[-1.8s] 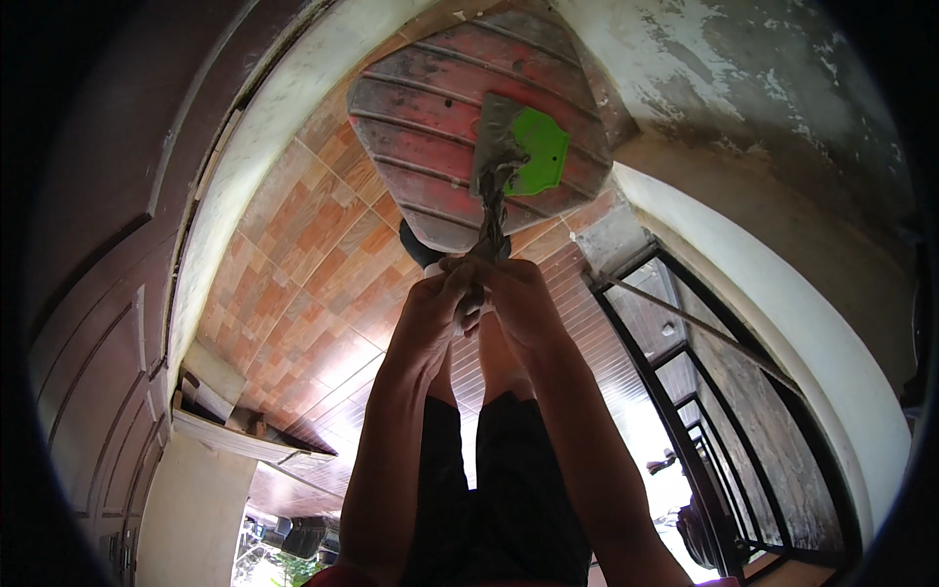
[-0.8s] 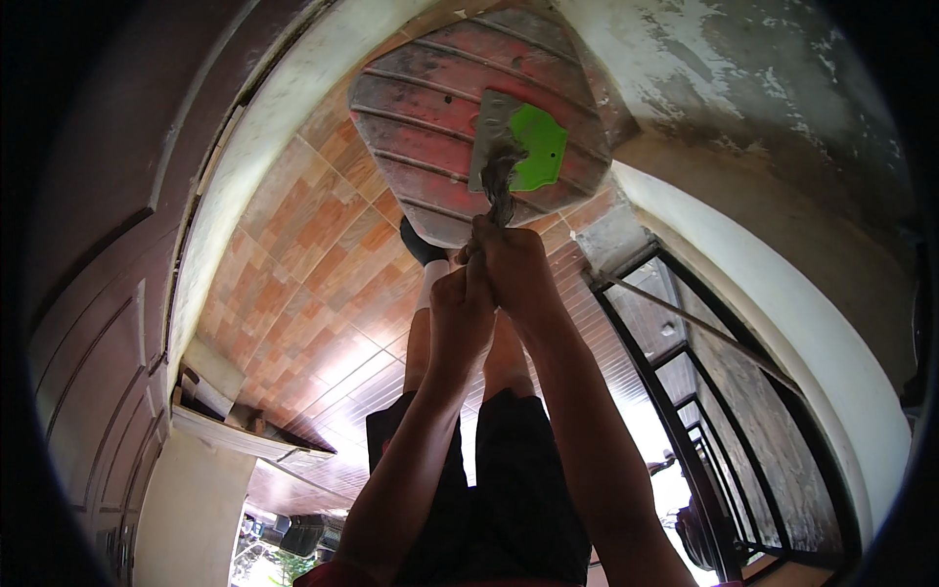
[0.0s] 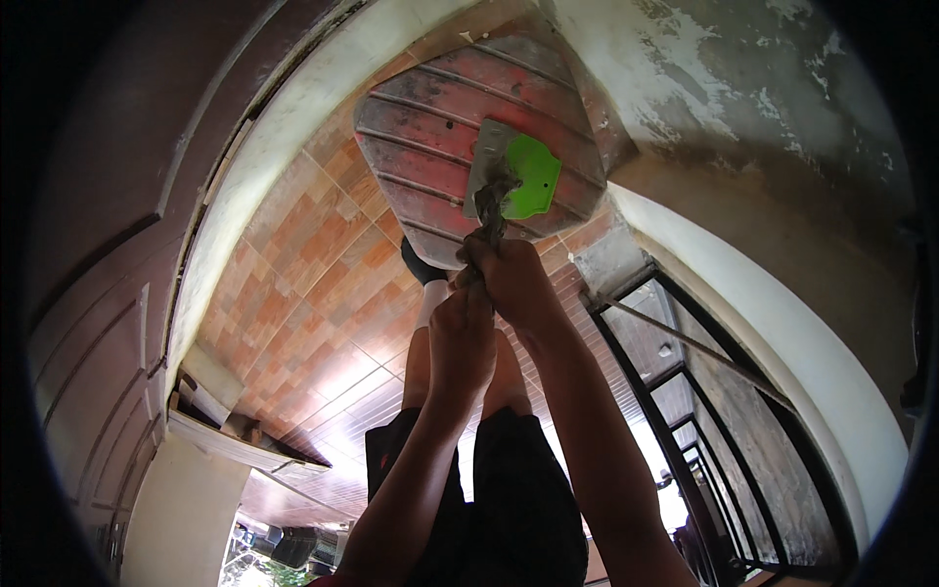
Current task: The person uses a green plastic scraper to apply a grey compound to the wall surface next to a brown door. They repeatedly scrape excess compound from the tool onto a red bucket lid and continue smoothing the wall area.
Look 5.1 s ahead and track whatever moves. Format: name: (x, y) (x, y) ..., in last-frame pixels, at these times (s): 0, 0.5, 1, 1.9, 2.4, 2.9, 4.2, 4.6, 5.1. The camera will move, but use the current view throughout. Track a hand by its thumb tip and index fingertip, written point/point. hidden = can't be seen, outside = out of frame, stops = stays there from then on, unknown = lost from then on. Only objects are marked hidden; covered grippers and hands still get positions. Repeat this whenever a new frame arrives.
left hand: (482, 291)/(486, 309) (473, 272)/(486, 300) (462, 284)/(470, 295) (467, 281)/(475, 307) (456, 263)/(486, 282) (461, 253)/(470, 256) (448, 260)/(471, 286) (456, 265)/(479, 298) (470, 261)/(481, 283)
right hand: (468, 245)/(458, 259) (478, 272)/(464, 288) (461, 252)/(455, 270) (465, 237)/(455, 245) (481, 250)/(468, 259) (461, 244)/(451, 257) (459, 239)/(479, 258) (469, 235)/(480, 253) (476, 252)/(474, 258)

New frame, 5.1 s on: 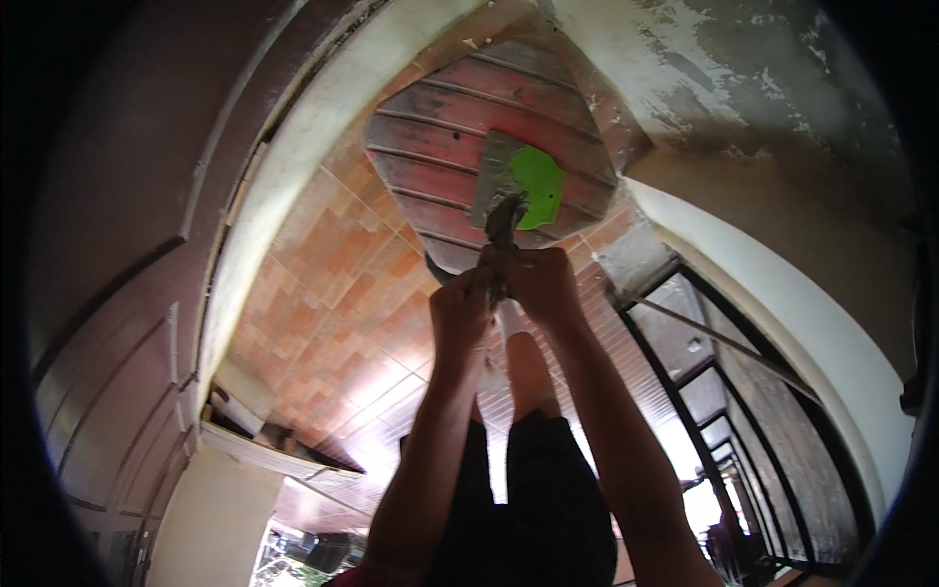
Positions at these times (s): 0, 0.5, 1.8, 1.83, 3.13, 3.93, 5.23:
plastic bag of grey compound: (497, 252) (484, 256) (488, 243) (487, 243) (493, 239) (485, 252) (487, 235)
left hand: (486, 268)/(499, 289) (481, 270)/(490, 289) (477, 251)/(492, 260) (476, 251)/(493, 260) (491, 252)/(511, 253) (478, 244)/(489, 259) (484, 239)/(496, 261)
right hand: (492, 259)/(492, 265) (484, 244)/(491, 262) (483, 241)/(472, 246) (482, 240)/(472, 244) (488, 217)/(493, 234) (485, 243)/(478, 254) (486, 230)/(475, 235)

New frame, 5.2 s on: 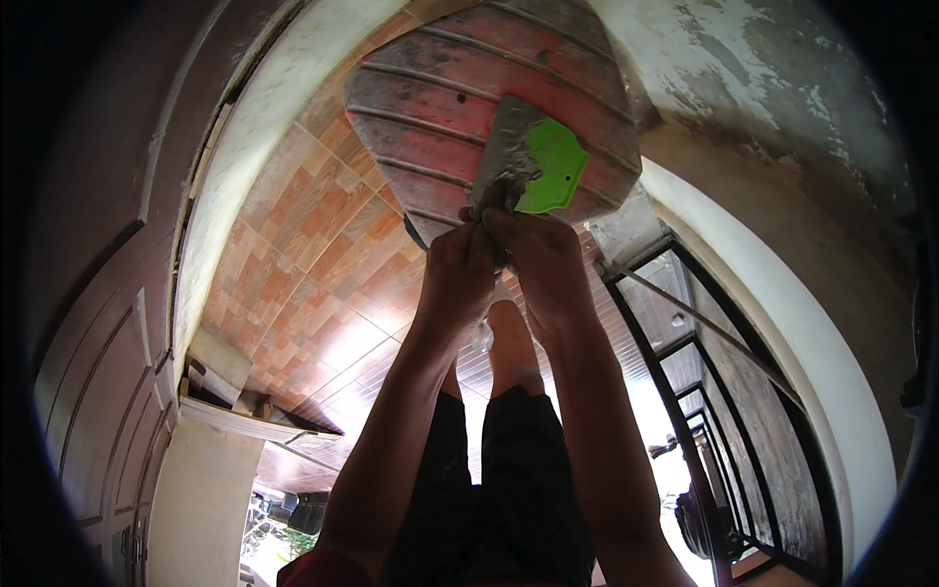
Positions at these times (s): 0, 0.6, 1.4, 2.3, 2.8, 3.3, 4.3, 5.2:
plastic bag of grey compound: (491, 220) (481, 231) (498, 154) (492, 167) (485, 187) (491, 232) (492, 230) (508, 209)
left hand: (488, 223)/(500, 248) (465, 231)/(497, 230) (482, 158)/(520, 162) (487, 169)/(515, 164) (479, 192)/(516, 201) (475, 194)/(498, 208) (477, 199)/(486, 201) (510, 193)/(503, 188)
right hand: (494, 217)/(479, 220) (481, 214)/(477, 241) (501, 146)/(494, 154) (500, 143)/(498, 163) (489, 162)/(480, 182) (498, 208)/(496, 212) (484, 274)/(487, 252) (521, 240)/(520, 214)

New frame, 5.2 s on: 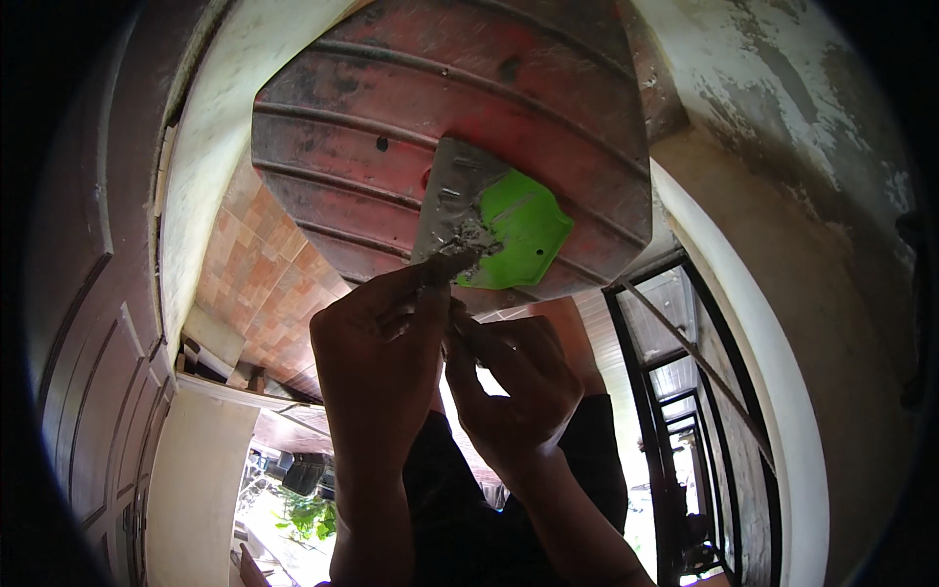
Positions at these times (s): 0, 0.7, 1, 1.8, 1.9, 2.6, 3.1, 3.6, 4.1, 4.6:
plastic bag of grey compound: (448, 301) (438, 291) (449, 290) (429, 291) (433, 292) (438, 322) (428, 308) (421, 312) (429, 307) (421, 311)
left hand: (447, 286)/(445, 268) (434, 230)/(436, 240) (447, 224)/(455, 242) (430, 239)/(433, 240) (431, 246)/(436, 244) (415, 262)/(447, 274) (412, 258)/(432, 269) (397, 245)/(428, 246) (434, 313)/(445, 315) (421, 296)/(448, 316)
right hand: (464, 338)/(460, 311) (449, 326)/(451, 312) (460, 313)/(462, 297) (434, 322)/(438, 309) (436, 325)/(444, 312) (446, 315)/(422, 320) (431, 322)/(413, 333) (432, 346)/(433, 329) (433, 350)/(439, 347) (432, 381)/(428, 388)

